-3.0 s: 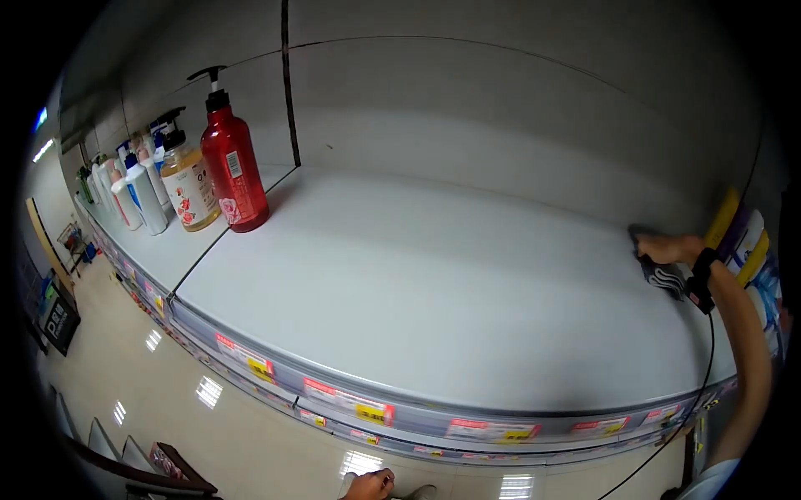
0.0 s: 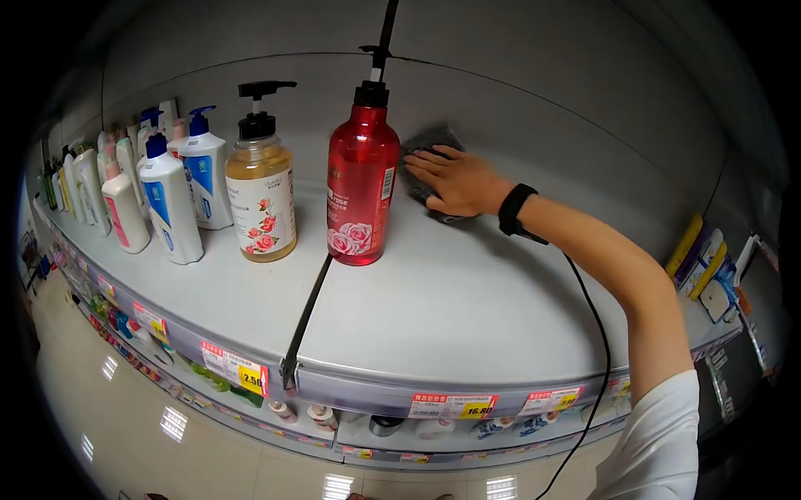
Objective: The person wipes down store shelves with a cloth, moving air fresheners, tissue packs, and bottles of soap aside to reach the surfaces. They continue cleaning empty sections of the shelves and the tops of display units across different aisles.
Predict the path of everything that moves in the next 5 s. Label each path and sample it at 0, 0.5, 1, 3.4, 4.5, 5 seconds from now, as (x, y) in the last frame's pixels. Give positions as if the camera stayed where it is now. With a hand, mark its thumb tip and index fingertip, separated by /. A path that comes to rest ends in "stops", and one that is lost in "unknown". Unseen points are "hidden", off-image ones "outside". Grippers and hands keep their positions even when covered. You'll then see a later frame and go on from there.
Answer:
gray cleaning cloth: (436, 172) (449, 179) (461, 186) (595, 216) hidden hidden

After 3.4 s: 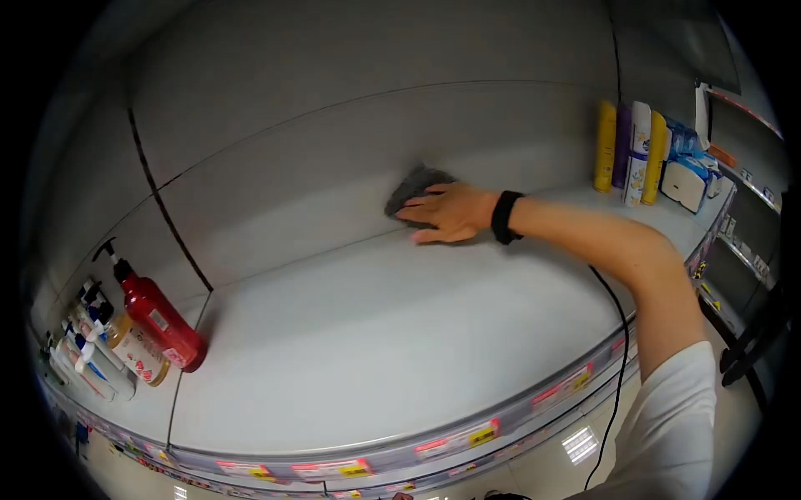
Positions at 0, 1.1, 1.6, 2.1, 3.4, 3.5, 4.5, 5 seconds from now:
gray cleaning cloth: (423, 199) hidden hidden hidden hidden (201, 339) (216, 381) (243, 358)

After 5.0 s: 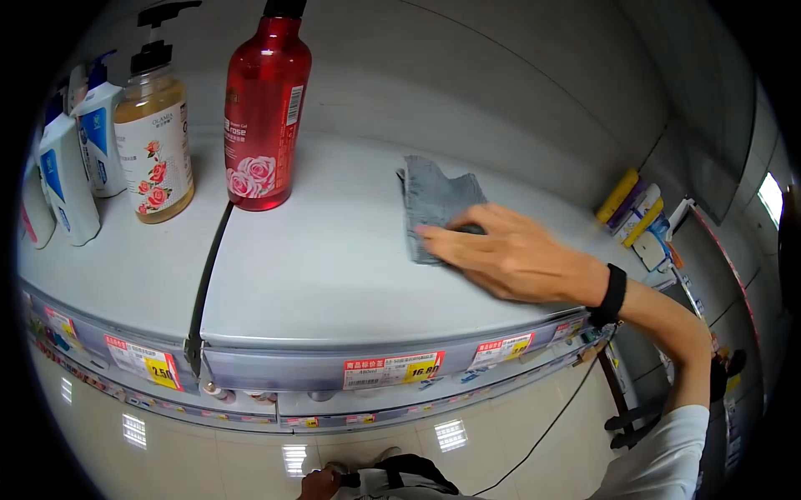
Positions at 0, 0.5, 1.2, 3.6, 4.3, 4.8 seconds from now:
gray cleaning cloth: (443, 212) (450, 217) (502, 258) hidden hidden hidden
left hand: (340, 474)/(335, 472) (335, 476)/(331, 478) (341, 458)/(346, 458) unknown
right hand: (463, 261)/(432, 239) (474, 249)/(458, 220) (498, 293)/(474, 235) unknown

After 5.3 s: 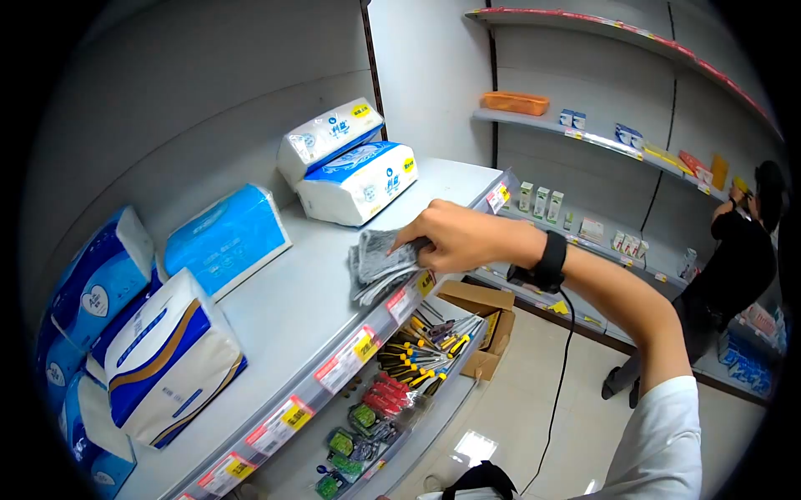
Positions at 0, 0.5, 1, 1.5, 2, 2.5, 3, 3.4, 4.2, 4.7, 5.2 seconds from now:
gray cleaning cloth: hidden (445, 172) (443, 167) (442, 178) (466, 170) (434, 160) (396, 151) (463, 163) (449, 192) (387, 257) (262, 419)

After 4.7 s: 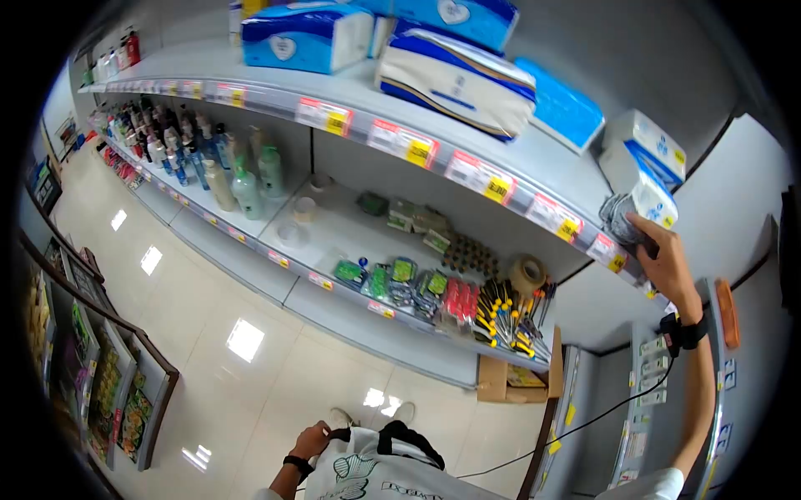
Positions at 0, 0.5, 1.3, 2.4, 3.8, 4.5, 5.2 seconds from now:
gray cleaning cloth: (623, 222) (508, 156) (263, 251) (130, 37) (109, 76) (105, 79) (98, 80)
left hand: (330, 432)/(327, 429) (293, 433)/(292, 431) (223, 318)/(227, 302) (85, 225)/(85, 226) (72, 175)/(72, 175) (72, 160)/(73, 161) (85, 141)/(86, 141)
right hand: (646, 247)/(634, 218) (531, 164)/(514, 137) (287, 256)/(282, 222) (131, 47)/(131, 33) (107, 77)/(112, 72) (103, 79)/(107, 74) (95, 84)/(98, 78)

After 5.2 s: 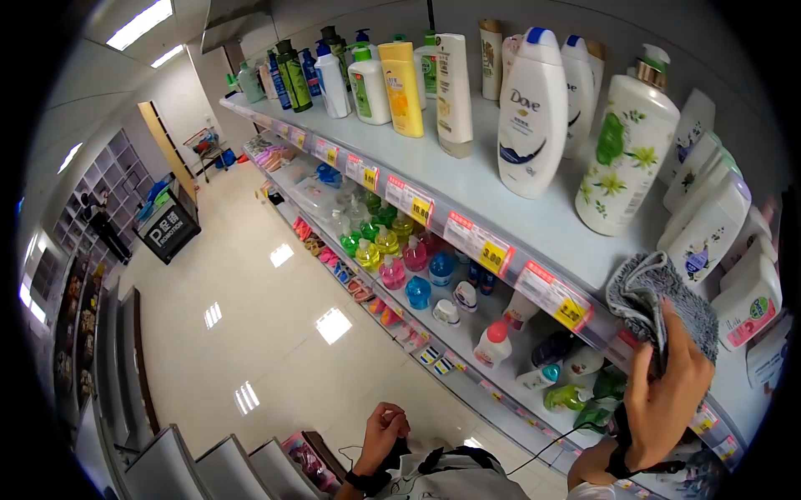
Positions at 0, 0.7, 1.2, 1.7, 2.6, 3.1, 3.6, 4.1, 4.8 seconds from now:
gray cleaning cloth: (661, 307) (428, 166) (379, 142) (387, 145) (379, 145) (363, 127) (424, 147) (368, 123) (369, 133)
left hand: (402, 415)/(402, 410) (316, 335)/(316, 332) (323, 315)/(325, 312) (338, 325)/(342, 324) (342, 323)/(341, 319) (333, 306)/(335, 305) (344, 318)/(347, 316) (346, 314)/(349, 313) (343, 312)/(342, 310)
right hand: (657, 344)/(670, 298) (409, 180)/(422, 161) (341, 148)/(348, 142) (360, 146)/(379, 156) (380, 169)/(381, 135) (346, 128)/(378, 131) (404, 143)/(443, 154) (346, 117)/(381, 123) (351, 127)/(382, 138)

